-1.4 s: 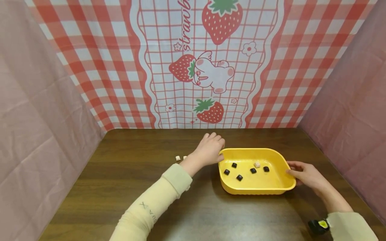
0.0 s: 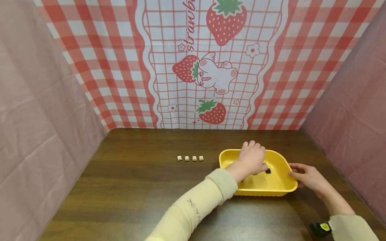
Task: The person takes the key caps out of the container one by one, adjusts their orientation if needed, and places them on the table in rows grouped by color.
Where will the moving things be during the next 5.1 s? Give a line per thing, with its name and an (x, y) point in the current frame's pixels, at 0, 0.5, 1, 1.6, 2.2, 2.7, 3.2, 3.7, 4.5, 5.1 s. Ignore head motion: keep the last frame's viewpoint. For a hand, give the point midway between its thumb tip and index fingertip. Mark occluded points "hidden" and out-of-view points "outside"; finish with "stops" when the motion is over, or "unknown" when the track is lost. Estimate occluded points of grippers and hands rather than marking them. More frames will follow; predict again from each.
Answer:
white key cap: hidden hidden hidden hidden hidden hidden hidden hidden (215, 152) (190, 149)
left hand: (267, 160) (269, 162) (269, 168) (266, 168) (264, 166) (264, 170) (261, 164) (251, 161) (219, 150) (195, 150)

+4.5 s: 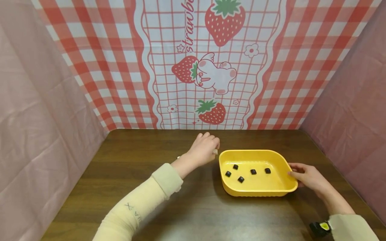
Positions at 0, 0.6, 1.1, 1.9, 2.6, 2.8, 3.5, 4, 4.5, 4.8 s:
white key cap: (215, 152) (190, 150) (177, 153) (172, 158) hidden hidden hidden (172, 159) stops
left hand: (219, 150) (195, 150) (182, 153) (177, 160) (179, 155) (183, 153) (207, 152) (224, 158) (239, 166) (244, 171)

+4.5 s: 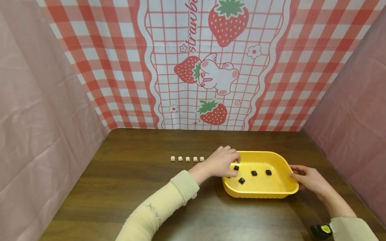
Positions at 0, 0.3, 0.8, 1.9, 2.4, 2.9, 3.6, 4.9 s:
black key cap: (242, 181) (242, 181) (242, 181) (240, 170) (227, 158) (210, 158) (202, 167) hidden
left hand: (240, 167) (245, 172) (245, 177) (243, 171) (230, 159) (214, 159) (206, 168) (208, 164)

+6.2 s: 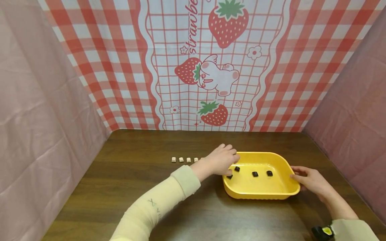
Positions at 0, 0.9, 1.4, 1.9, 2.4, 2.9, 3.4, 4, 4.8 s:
black key cap: (230, 176) hidden hidden hidden (236, 162) (223, 158) (207, 155) (195, 161) (197, 168)
left hand: (236, 167) (236, 174) (236, 174) (241, 169) (237, 160) (225, 157) (209, 156) (197, 161) (199, 169)

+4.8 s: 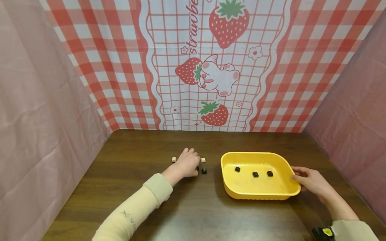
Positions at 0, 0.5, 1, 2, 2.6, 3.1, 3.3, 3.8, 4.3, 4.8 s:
left hand: (199, 169) (200, 170) (203, 165) (226, 158) (237, 161) (241, 164) (242, 164) (242, 165) stops

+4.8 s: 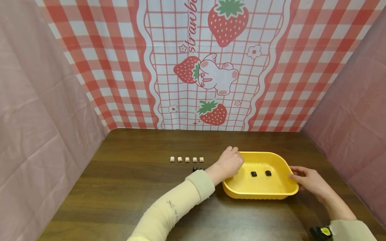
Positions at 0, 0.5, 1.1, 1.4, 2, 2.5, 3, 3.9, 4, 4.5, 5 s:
black key cap: hidden (239, 165) (228, 160) (220, 158) (202, 158) (193, 163) (188, 166) (188, 169) (188, 169) (188, 169) hidden
left hand: (242, 166) (241, 164) (231, 159) (223, 158) (204, 159) (195, 164) (191, 166) (190, 168) (190, 168) (191, 166) (202, 162)

